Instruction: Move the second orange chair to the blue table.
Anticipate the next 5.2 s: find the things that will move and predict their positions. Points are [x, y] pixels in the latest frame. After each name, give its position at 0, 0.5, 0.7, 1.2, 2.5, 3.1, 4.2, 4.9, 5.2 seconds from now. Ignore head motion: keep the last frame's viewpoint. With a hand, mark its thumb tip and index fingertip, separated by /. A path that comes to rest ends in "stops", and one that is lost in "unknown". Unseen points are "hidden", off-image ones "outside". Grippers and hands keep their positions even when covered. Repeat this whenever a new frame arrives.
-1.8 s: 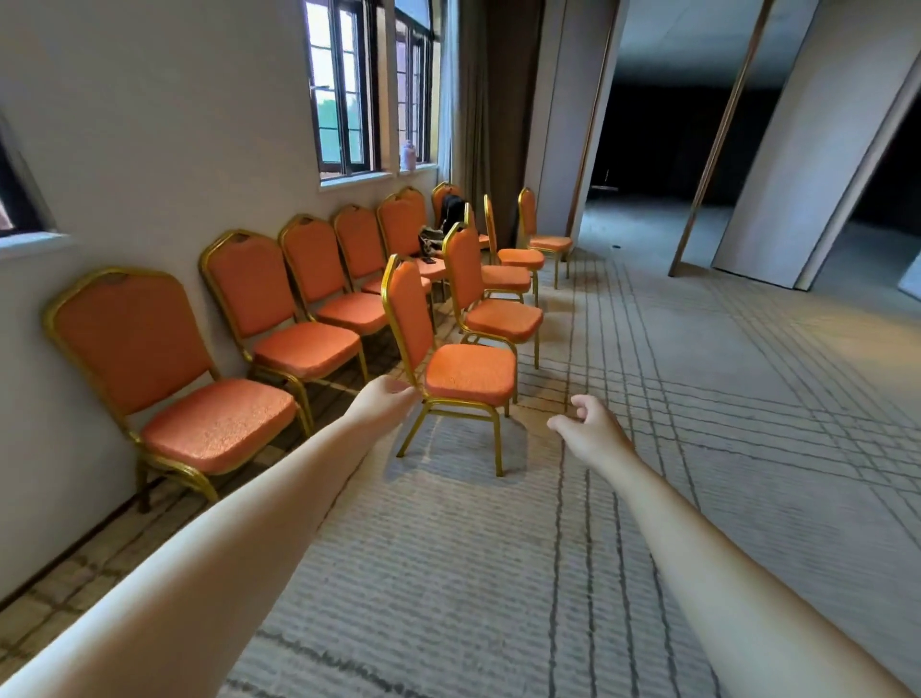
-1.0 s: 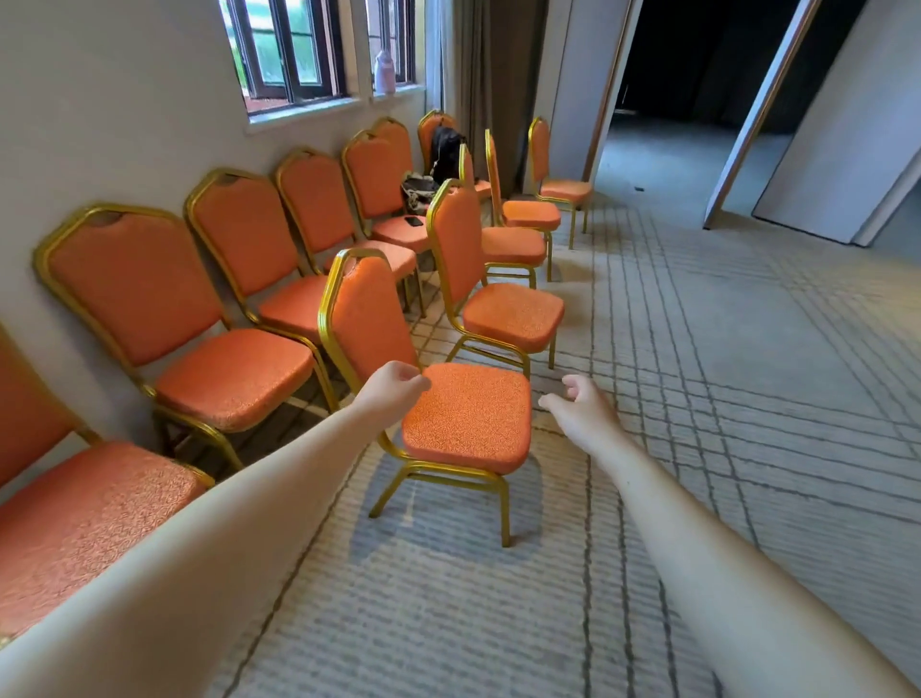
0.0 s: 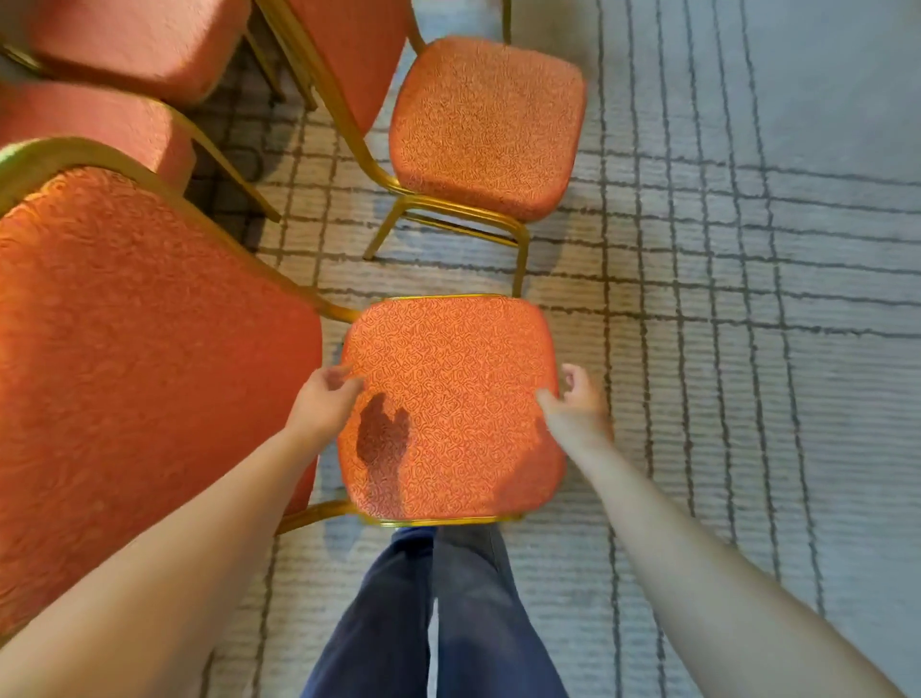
orange chair with gold frame: [403, 407] [403, 407] [412, 403] [415, 405] [481, 483] outside outside outside hidden
left hand: [371, 375]/[357, 383] [365, 367]/[341, 375] [352, 354]/[336, 367] [344, 338]/[344, 369] [468, 311]/[473, 343] outside unknown
right hand: [536, 389]/[558, 370] [522, 367]/[547, 357] [523, 357]/[554, 349] [524, 350]/[531, 367] [787, 506]/[727, 521] outside unknown

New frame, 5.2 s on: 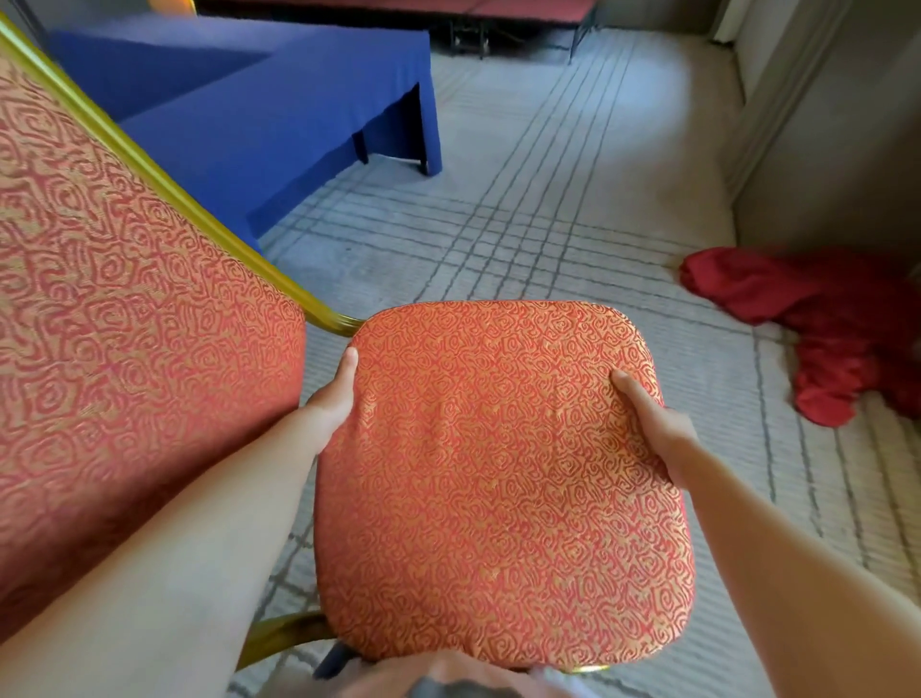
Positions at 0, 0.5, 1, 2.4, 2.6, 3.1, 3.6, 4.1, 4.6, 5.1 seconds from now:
orange chair with gold frame: [429, 472] [493, 294] [539, 201] [562, 74] [572, 47] [565, 26] [558, 6] outside outside outside
left hand: [354, 340]/[361, 397] [450, 205]/[446, 264] [502, 139]/[494, 197] [531, 52]/[525, 88] [546, 15]/[538, 57] outside/[536, 33] outside/[530, 21] outside outside/[466, 1] outside
right hand: [610, 371]/[618, 412] [630, 226]/[637, 278] [647, 130]/[654, 178] [628, 18]/[635, 46] [630, 1]/[637, 29] outside/[619, 19] outside outside outside outside

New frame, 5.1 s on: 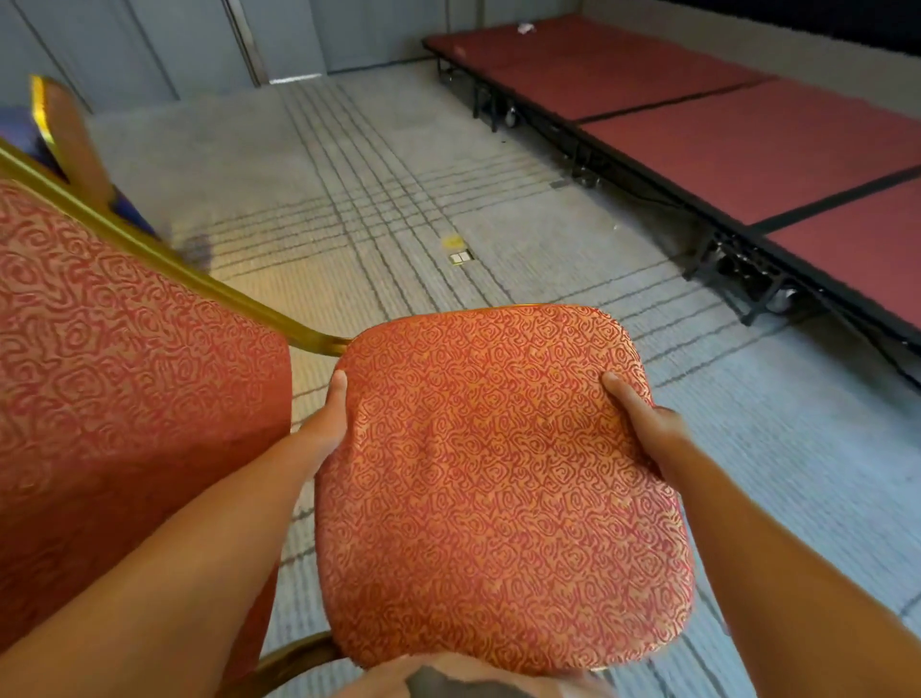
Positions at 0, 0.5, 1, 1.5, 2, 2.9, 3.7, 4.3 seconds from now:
orange chair with gold frame: [426, 481] [400, 353] [353, 241] [298, 194] [230, 185] [170, 201] [250, 255] [264, 284]
left hand: [345, 358]/[364, 413] [327, 238]/[345, 294] [283, 144]/[309, 189] [221, 123]/[250, 161] [144, 132]/[169, 184] [123, 188]/[144, 207] [259, 246]/[277, 254] [267, 268]/[291, 282]
right hand: [605, 368]/[617, 412] [506, 212]/[526, 261] [420, 109]/[445, 154] [325, 75]/[346, 101] [230, 68]/[256, 100] [40, 134]/[59, 160] [143, 249]/[145, 247] [172, 287]/[172, 294]

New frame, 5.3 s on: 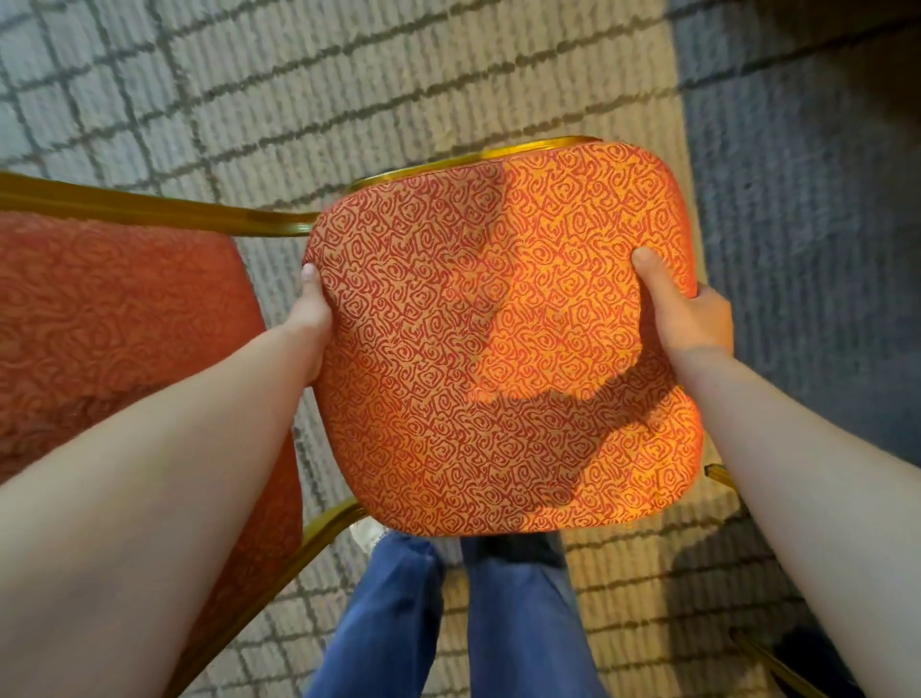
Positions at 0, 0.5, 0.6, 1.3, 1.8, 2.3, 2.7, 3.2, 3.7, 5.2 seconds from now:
orange chair with gold frame: [432, 353] [421, 359] [421, 359] [421, 359] [421, 359] [403, 366] [395, 366] [400, 360] [459, 374] [906, 456]
left hand: [314, 265]/[337, 309] [303, 299]/[309, 313] [262, 336]/[284, 336] outside outside outside outside outside outside outside
right hand: [640, 252]/[650, 288] [544, 392]/[620, 371] [479, 462]/[553, 426] outside outside outside outside outside/[93, 684] outside outside

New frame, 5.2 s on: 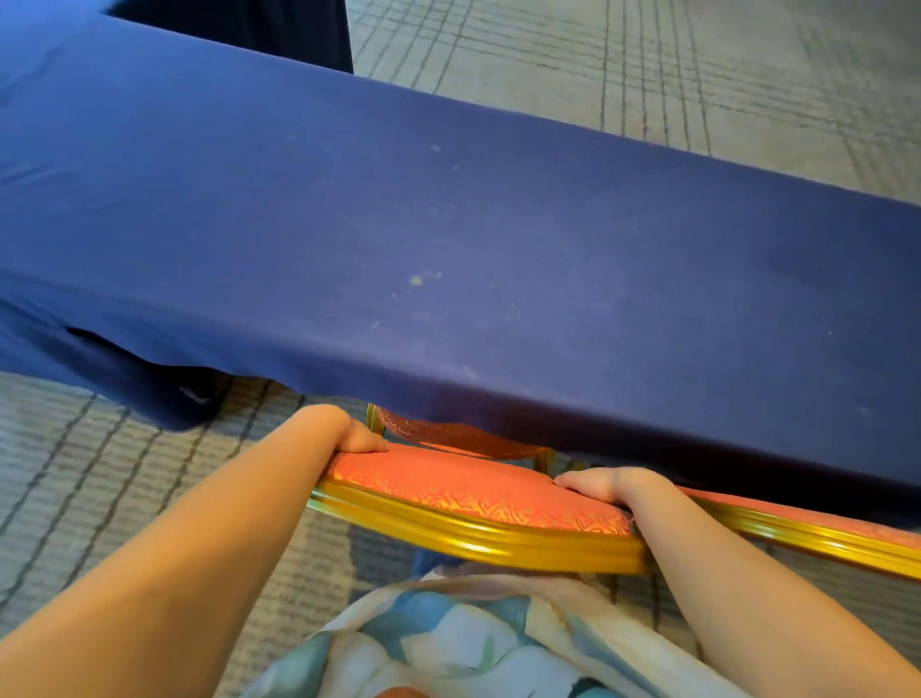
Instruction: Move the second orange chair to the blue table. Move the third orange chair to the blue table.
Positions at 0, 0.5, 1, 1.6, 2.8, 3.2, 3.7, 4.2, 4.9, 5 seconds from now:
orange chair with gold frame: [468, 482] [394, 448] [394, 448] hidden hidden hidden hidden hidden hidden hidden
left hand: [387, 443]/[356, 445] [289, 406]/[274, 432] outside outside outside outside outside outside outside outside
right hand: [555, 474]/[570, 482] [412, 409]/[429, 428] outside outside outside outside outside outside outside outside

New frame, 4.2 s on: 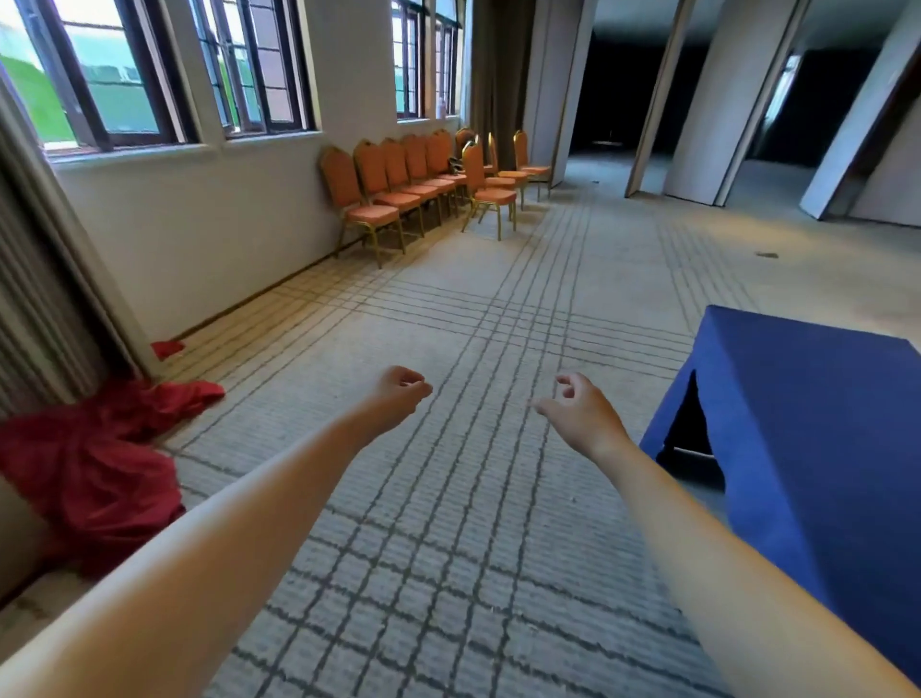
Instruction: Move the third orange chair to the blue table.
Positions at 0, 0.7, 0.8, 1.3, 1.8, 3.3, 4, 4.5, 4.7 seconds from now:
left hand: [428, 384]/[427, 386] [484, 237]/[479, 238] [483, 226]/[477, 228] [481, 185]/[477, 188] [500, 162]/[496, 164] [520, 141]/[517, 144] stops
right hand: [534, 396]/[556, 374] [539, 243]/[551, 236] [533, 233]/[544, 225] [520, 189]/[531, 185] [529, 164]/[537, 161] [536, 141]/[540, 140] [537, 137]/[540, 135] [537, 135]/[538, 134] [532, 137]/[533, 137]

